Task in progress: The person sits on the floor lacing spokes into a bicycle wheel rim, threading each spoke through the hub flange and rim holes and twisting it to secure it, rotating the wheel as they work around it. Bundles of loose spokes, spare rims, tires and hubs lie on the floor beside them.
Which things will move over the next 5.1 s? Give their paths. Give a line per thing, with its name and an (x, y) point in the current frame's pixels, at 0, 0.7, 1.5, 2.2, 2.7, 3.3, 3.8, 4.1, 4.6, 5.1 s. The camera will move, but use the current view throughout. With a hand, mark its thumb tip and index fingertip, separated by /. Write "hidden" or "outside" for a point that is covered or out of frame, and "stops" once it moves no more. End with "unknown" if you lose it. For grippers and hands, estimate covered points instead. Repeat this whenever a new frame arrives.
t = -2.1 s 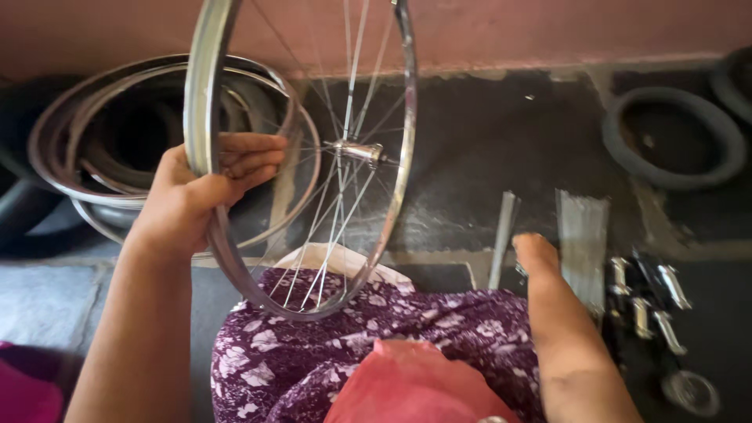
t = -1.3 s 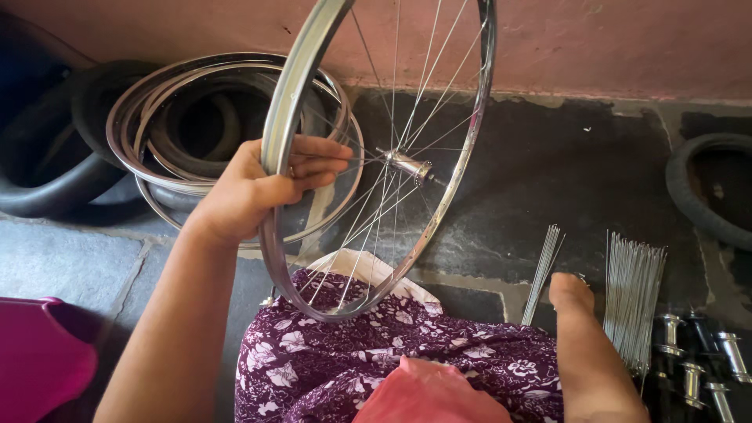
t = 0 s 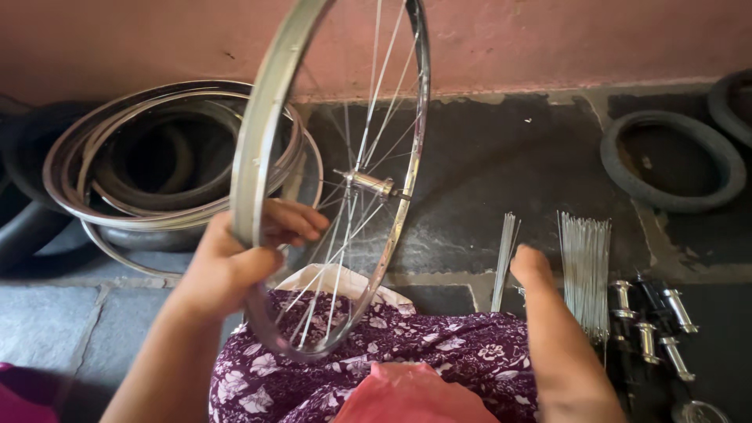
partly laced silver bicycle wheel: (341, 174) (403, 199) (415, 206) (416, 211) (411, 217) (404, 217) (411, 215) (406, 211) stops
small silver spoke nipple: hidden hidden (444, 397) (528, 320) (480, 293) (471, 308) (482, 311) hidden hidden hidden
left hand: (272, 263)/(301, 231) (481, 309)/(480, 289) (469, 303)/(475, 301) (475, 282)/(478, 283) (473, 274)/(481, 271) (465, 284)/(477, 273) (473, 301)/(489, 287) (461, 299)/(474, 288) (462, 298)/(480, 290) (464, 298)/(482, 295)
right hand: (514, 253)/(513, 251) (428, 377)/(433, 372) (445, 404)/(450, 397) (536, 336)/(544, 327) (492, 307)/(490, 300) (482, 323)/(475, 314) (495, 334)/(499, 321) (460, 374)/(513, 343) (458, 370)/(502, 342) (459, 371)/(499, 340)

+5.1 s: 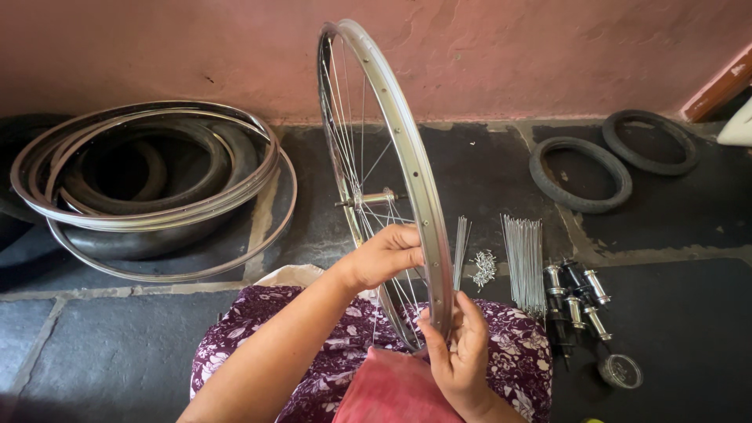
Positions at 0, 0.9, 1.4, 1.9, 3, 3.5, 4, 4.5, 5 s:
partly laced silver bicycle wheel: (382, 193) (382, 188) (327, 174) (356, 172) (369, 169) (365, 165) (360, 164) (361, 165) (374, 168)
left hand: (429, 259)/(443, 258) (420, 241)/(438, 235) (261, 248)/(265, 198) (281, 216)/(294, 176) (302, 208)/(315, 170) (295, 202)/(307, 167) (302, 202)/(312, 161) (306, 206)/(316, 160) (320, 202)/(336, 150)
right hand: (428, 328)/(459, 294) (421, 317)/(451, 279) (350, 306)/(346, 282) (346, 262)/(343, 235) (291, 281)/(291, 280) (304, 284)/(307, 285) (317, 310)/(310, 289) (307, 324)/(321, 299) (298, 318)/(316, 302)

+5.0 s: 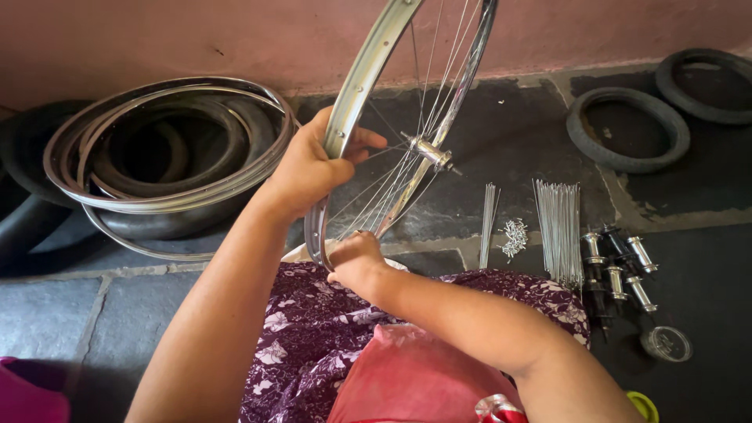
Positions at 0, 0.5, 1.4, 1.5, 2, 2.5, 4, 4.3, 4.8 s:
partly laced silver bicycle wheel: (402, 132) (390, 129) (375, 144) (370, 146) (353, 140) (327, 143) (332, 142) (335, 144) (357, 147)
thin steel spoke: hidden hidden hidden hidden (485, 176) (433, 188) (420, 180) (400, 168) (364, 150)
left hand: (351, 168)/(364, 113) (323, 175)/(335, 129) (301, 208)/(285, 181) (296, 213)/(280, 185) (259, 202)/(247, 173) (241, 225)/(228, 184) (249, 234)/(235, 192) (259, 234)/(243, 197) (289, 252)/(279, 221)
right hand: (332, 284)/(349, 269) (395, 278)/(389, 273) (488, 247)/(491, 245) (488, 249)/(491, 247) (511, 225)/(511, 220) (492, 223)/(485, 211) (473, 209)/(467, 200) (452, 198)/(447, 191) (417, 174)/(413, 164)

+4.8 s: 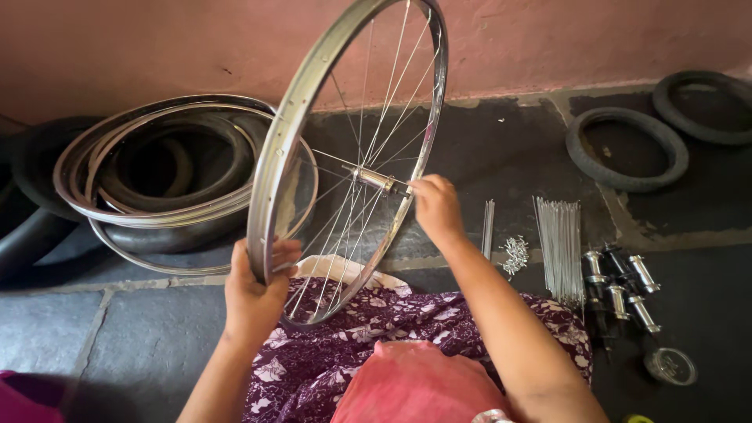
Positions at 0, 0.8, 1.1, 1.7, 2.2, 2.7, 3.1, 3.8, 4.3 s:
partly laced silver bicycle wheel: (353, 167) (367, 184) (351, 183) (376, 190) (363, 188) (359, 188) (354, 185) stops
thin steel spoke: (362, 168) (325, 172) (319, 176) (315, 161) (351, 118) (363, 137) (356, 152) (329, 202) hidden
left hand: (282, 272)/(272, 241) (325, 141)/(340, 149) (294, 143)/(312, 140) (289, 140)/(291, 135) (371, 93)/(332, 81) (368, 82)/(377, 78) (331, 87)/(353, 82) (311, 254)/(293, 195) (313, 271)/(306, 215)
right hand: (415, 192)/(411, 182) (384, 197)/(385, 186) (390, 204)/(406, 170) (388, 203)/(412, 179) (376, 202)/(393, 195) (376, 201)/(390, 185) (375, 197)/(378, 185) (373, 196)/(374, 190) (318, 242)/(324, 217)

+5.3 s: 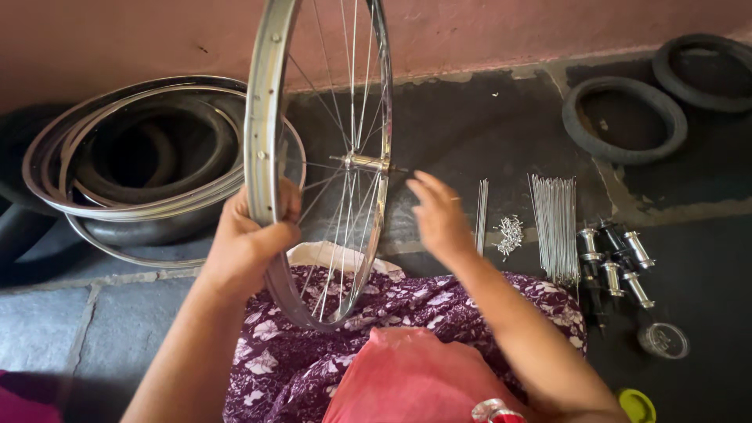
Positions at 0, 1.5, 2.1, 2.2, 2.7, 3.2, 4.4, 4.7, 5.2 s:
partly laced silver bicycle wheel: (327, 155) (402, 146) (398, 164) (389, 167) (379, 170) (370, 173) (374, 171) (368, 173) (367, 174)
small silver spoke nipple: hidden (413, 310) (429, 362) (430, 354) (485, 264) (429, 222) (452, 227) (442, 224) (436, 223)
left hand: (295, 232)/(287, 216) (458, 205)/(452, 196) (459, 238)/(465, 242) (449, 238)/(456, 239) (428, 217)/(435, 219) (428, 217)/(435, 218) (429, 220)/(435, 223) (429, 222)/(438, 221) (429, 220)/(433, 226)
right hand: (417, 209)/(414, 185) (411, 316)/(414, 307) (437, 360)/(436, 351) (435, 352)/(433, 344) (481, 270)/(482, 258) (442, 232)/(436, 219) (460, 227)/(462, 219) (448, 231)/(450, 221) (438, 231)/(438, 220)

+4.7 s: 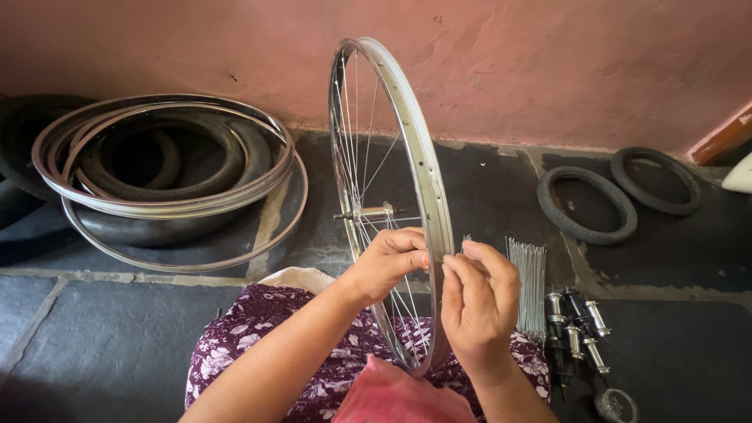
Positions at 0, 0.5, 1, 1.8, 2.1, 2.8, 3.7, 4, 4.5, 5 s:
left hand: (428, 259)/(436, 259) (430, 257)/(432, 264) (428, 266)/(440, 257) (428, 275)/(439, 268) (424, 270)/(438, 267) (427, 267)/(438, 271) (404, 239)/(403, 226) (416, 225)/(423, 229) (418, 235)/(418, 228) (421, 229)/(433, 239)
right hand: (449, 266)/(453, 256) (441, 264)/(444, 253) (447, 285)/(438, 265) (453, 339)/(477, 297) (429, 360)/(462, 312) (419, 351)/(447, 308) (417, 349)/(440, 309) stops

